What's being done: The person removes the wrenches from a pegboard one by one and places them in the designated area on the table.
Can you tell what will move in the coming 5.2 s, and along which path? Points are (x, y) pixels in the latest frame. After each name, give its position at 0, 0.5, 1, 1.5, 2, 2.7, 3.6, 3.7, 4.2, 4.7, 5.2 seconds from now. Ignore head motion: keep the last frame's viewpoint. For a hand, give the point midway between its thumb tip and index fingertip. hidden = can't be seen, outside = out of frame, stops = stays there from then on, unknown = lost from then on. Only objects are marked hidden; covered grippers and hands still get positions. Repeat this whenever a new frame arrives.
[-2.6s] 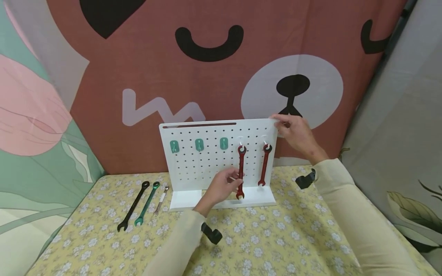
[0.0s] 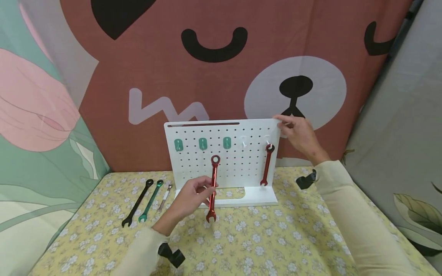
longer red combination wrench: (213, 188) (186, 192) (168, 195) (149, 199) (135, 200) (127, 204) stops
left hand: (219, 189) (192, 191) (173, 193) (154, 193) (140, 195) (132, 201) (130, 201) (130, 201) (130, 201) (132, 201) (153, 193)

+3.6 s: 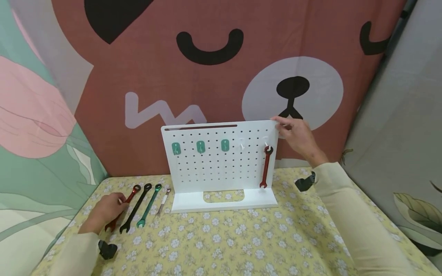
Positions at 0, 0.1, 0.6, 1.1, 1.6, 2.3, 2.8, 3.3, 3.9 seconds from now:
left hand: (128, 206) (128, 206) (127, 206) (129, 206) (151, 198) (207, 197) (248, 189) (268, 180) (269, 172)

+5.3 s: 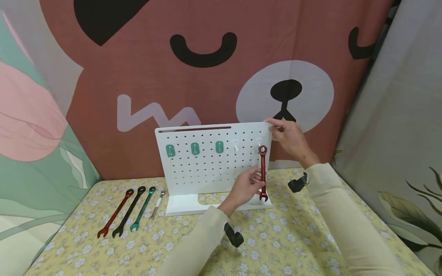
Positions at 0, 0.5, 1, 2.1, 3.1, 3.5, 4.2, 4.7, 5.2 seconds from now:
shorter red combination wrench: (263, 173) (263, 176) (229, 187) (131, 206) (114, 209) (113, 210) (107, 210) hidden hidden
left hand: (267, 179) (267, 182) (233, 192) (134, 204) (116, 206) (114, 208) (108, 208) unknown

